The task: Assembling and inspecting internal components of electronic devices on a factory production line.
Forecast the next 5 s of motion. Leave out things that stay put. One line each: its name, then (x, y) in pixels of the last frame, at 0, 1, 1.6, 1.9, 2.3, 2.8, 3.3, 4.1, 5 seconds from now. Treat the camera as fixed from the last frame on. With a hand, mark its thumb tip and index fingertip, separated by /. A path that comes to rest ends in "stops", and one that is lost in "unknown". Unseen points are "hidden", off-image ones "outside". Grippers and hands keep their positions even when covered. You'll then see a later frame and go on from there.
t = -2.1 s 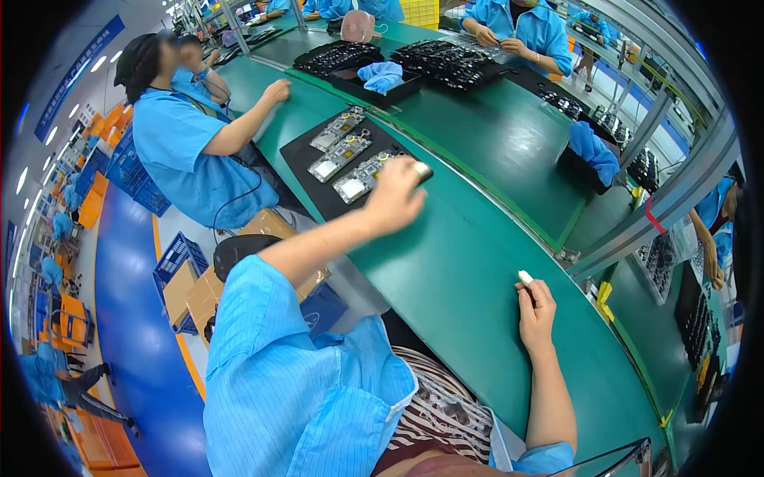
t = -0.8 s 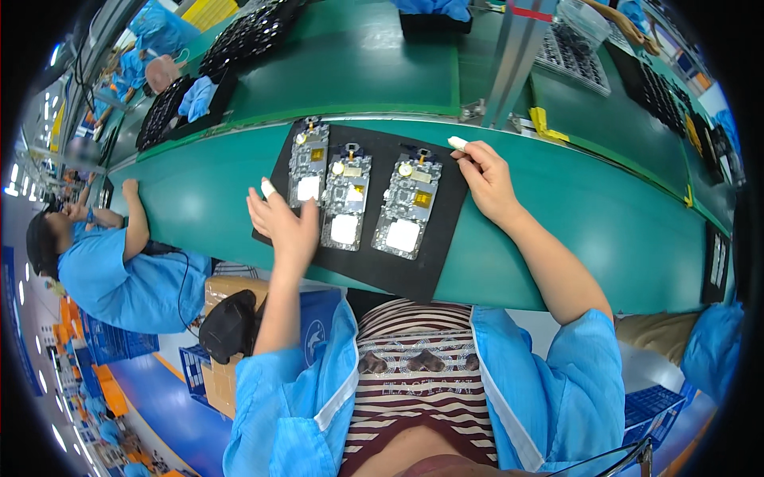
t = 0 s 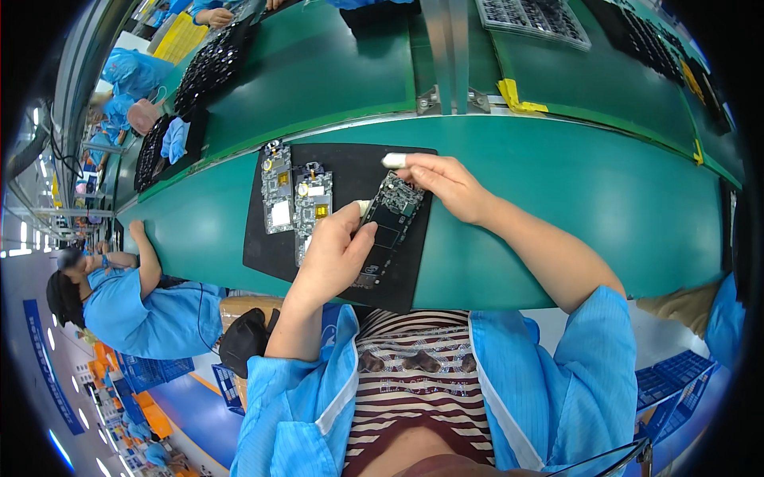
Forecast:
phone circuit board: (313, 212) (313, 212) (313, 212) (313, 212) (313, 212) (313, 212) (310, 208) (382, 241) (380, 243)
left hand: (370, 227)/(365, 230) (373, 228)/(378, 223) (379, 223)/(374, 233) (381, 219)/(372, 234) (377, 214)/(368, 229) (379, 206)/(373, 191) (329, 208)/(315, 212) (362, 218)/(372, 216) (369, 219)/(360, 226)
right hand: (412, 171)/(389, 161) (412, 175)/(386, 166) (414, 177)/(386, 160) (410, 175)/(385, 164) (403, 182)/(384, 175) (417, 176)/(403, 167) (419, 170)/(411, 155) (409, 172)/(383, 180) (402, 189)/(378, 184)

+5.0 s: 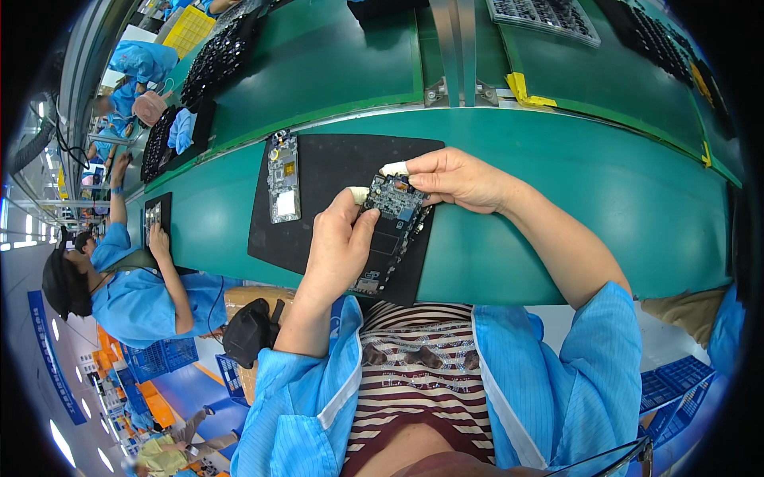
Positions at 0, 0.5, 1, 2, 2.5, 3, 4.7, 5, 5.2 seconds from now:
black foam mat: (344, 212) (344, 212) (344, 212) (344, 212) (342, 213) (370, 206) (412, 197) stops
phone circuit board: (417, 227) (417, 227) (417, 227) (417, 227) (381, 221) (414, 211) (488, 174) stops
phone circuit board: (384, 233) (389, 228) (384, 229) (339, 194) (338, 197) (364, 193) (419, 165) stops
phone circuit board: (283, 178) (283, 178) (283, 178) (283, 178) (274, 177) (294, 189) (388, 238) stops
left hand: (374, 209)/(365, 216) (376, 208)/(372, 208) (373, 207)/(367, 212) (335, 162)/(342, 158) (294, 167)/(275, 162) (294, 201)/(275, 199) (378, 229)/(386, 217) stops
right hand: (408, 180)/(384, 174) (407, 181)/(383, 174) (406, 189)/(389, 188) (418, 163)/(407, 143) (431, 174)/(419, 158) (434, 156)/(420, 132) (411, 181)/(393, 195) (410, 193)/(389, 198) (414, 176)/(393, 183)

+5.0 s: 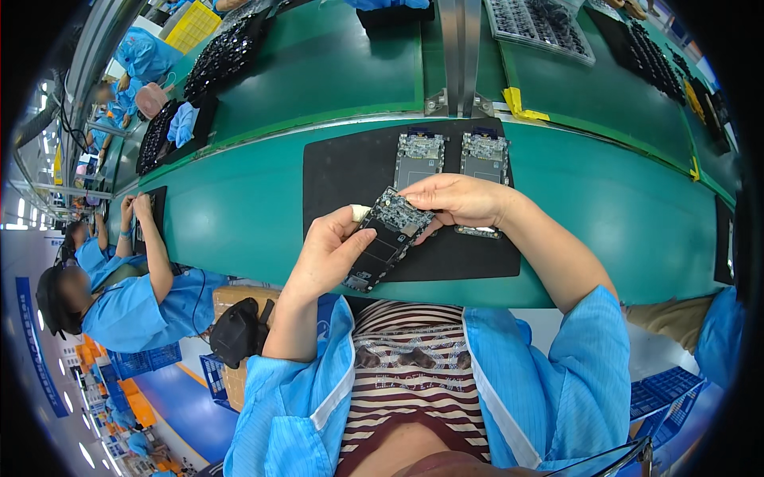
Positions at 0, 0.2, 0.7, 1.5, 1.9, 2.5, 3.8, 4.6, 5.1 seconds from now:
black foam mat: (409, 200) (409, 200) (409, 200) (409, 200) (409, 200) (395, 207) (525, 236) (613, 228) (653, 222)
phone circuit board: (482, 181) (482, 181) (482, 181) (482, 181) (482, 181) (476, 173) (588, 262) (649, 251) (677, 241)
phone circuit board: (419, 171) (419, 171) (419, 171) (419, 171) (419, 171) (404, 186) (547, 241) (632, 227) (665, 221)
phone circuit board: (387, 240) (386, 237) (383, 233) (386, 231) (381, 232) (342, 188) (485, 222) (597, 200) (645, 199)
left hand: (375, 232)/(382, 221) (372, 231)/(380, 221) (370, 225)/(374, 220) (376, 220)/(370, 229) (372, 220)/(366, 230) (338, 169)/(345, 165) (471, 183)/(467, 170) (449, 188)/(450, 173) (474, 190)/(473, 176)
right hand: (408, 197)/(386, 202) (413, 181)/(391, 187) (411, 185)/(384, 182) (409, 183)/(384, 174) (405, 195)/(384, 184) (409, 197)/(399, 157) (458, 274)/(460, 250) (578, 235)/(582, 222) (625, 223)/(627, 211)

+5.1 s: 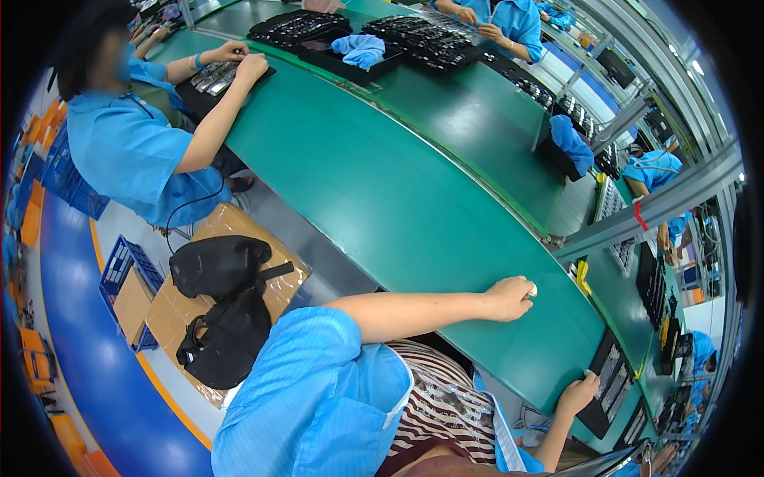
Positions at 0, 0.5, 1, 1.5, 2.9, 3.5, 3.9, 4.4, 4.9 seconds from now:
black foam mat: (221, 86) (221, 86) (221, 86) (221, 86) (221, 86) (316, 149) (379, 205) (409, 245) (409, 245)
phone circuit board: (222, 85) (222, 85) (222, 85) (222, 85) (222, 85) (334, 150) (415, 209) (445, 236) (434, 256)
phone circuit board: (214, 79) (214, 79) (214, 79) (214, 79) (214, 79) (314, 133) (384, 195) (415, 222) (415, 222)
phone circuit board: (207, 73) (207, 73) (207, 73) (207, 73) (207, 73) (295, 116) (350, 174) (381, 197) (381, 197)
left hand: (527, 306)/(528, 296) (533, 285)/(528, 261) (524, 285)/(525, 251) (522, 285)/(520, 250) (447, 251)/(442, 219) (380, 198)/(354, 180) (464, 275)/(441, 247) (465, 267)/(454, 244) (452, 246)/(441, 248)
right hand: (580, 381)/(585, 374) (518, 274)/(527, 256) (486, 257)/(496, 244) (477, 258)/(485, 250) (500, 253)/(508, 231) (497, 249)/(506, 226) (513, 239)/(522, 225) (508, 242)/(516, 226) (507, 239)/(505, 222)

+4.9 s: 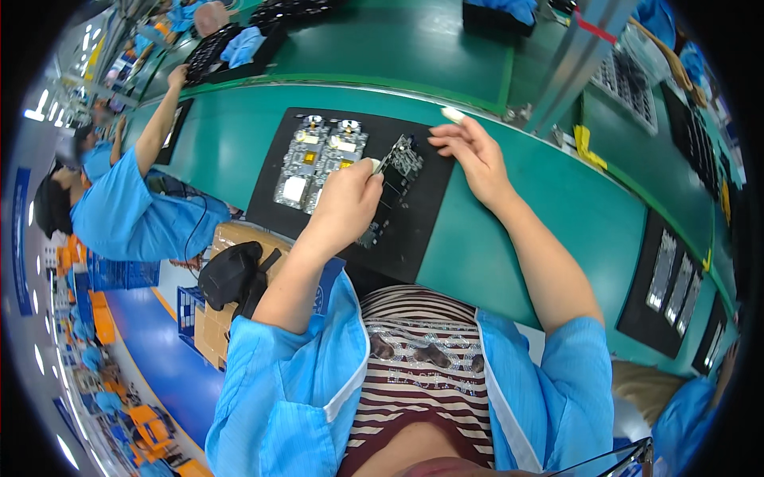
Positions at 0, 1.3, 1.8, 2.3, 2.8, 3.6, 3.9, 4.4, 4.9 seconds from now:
phone circuit board: (384, 191) (428, 186) (421, 190) (419, 192) (417, 200) (419, 212) stops
phone circuit board: (338, 165) (338, 165) (338, 165) (338, 165) (338, 165) (342, 161) (333, 159) (390, 209) (385, 206)
left hand: (376, 177)/(367, 184) (393, 203)/(385, 211) (393, 199)/(381, 211) (393, 196)/(381, 210) (397, 196)/(385, 205) (367, 168)/(346, 160) (337, 152)/(330, 162) (386, 186)/(392, 188) (381, 187)/(382, 187)
right hand: (450, 138)/(442, 119) (434, 163)/(412, 151) (430, 160)/(410, 155) (428, 163)/(413, 162) (431, 170)/(419, 170) (442, 152)/(439, 129) (452, 143)/(446, 123) (425, 161)/(402, 164) (428, 163)/(404, 153)

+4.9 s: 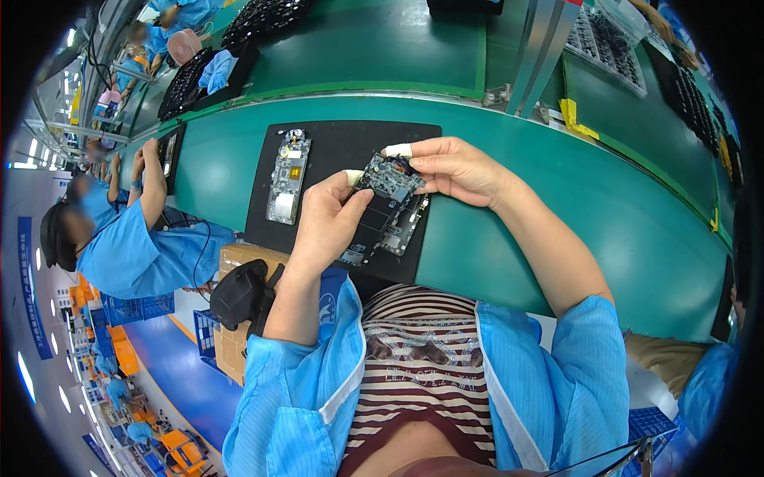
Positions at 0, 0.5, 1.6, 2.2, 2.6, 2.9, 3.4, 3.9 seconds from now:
black foam mat: (343, 198) (343, 198) (343, 198) (343, 198) (341, 197) (423, 197) (499, 208) (499, 208)
phone circuit board: (407, 218) (407, 218) (407, 218) (407, 218) (389, 208) (498, 232) (585, 225) (585, 225)
phone circuit board: (376, 209) (383, 207) (372, 222) (353, 176) (353, 176) (451, 185) (527, 201) (527, 201)
phone circuit board: (288, 178) (288, 178) (288, 178) (288, 178) (294, 176) (385, 175) (467, 184) (441, 161)
left hand: (369, 191)/(370, 190) (376, 192)/(362, 203) (369, 200)/(371, 197) (320, 153)/(302, 145) (280, 163)/(269, 162) (363, 170)/(332, 157) (486, 201)/(443, 152) (429, 175)/(429, 174)
right hand: (411, 160)/(387, 154) (408, 157)/(387, 153) (398, 187)/(386, 177) (430, 142)/(421, 113) (426, 150)/(410, 130) (456, 166)/(438, 144) (512, 157)/(513, 124) (514, 163)/(516, 130)

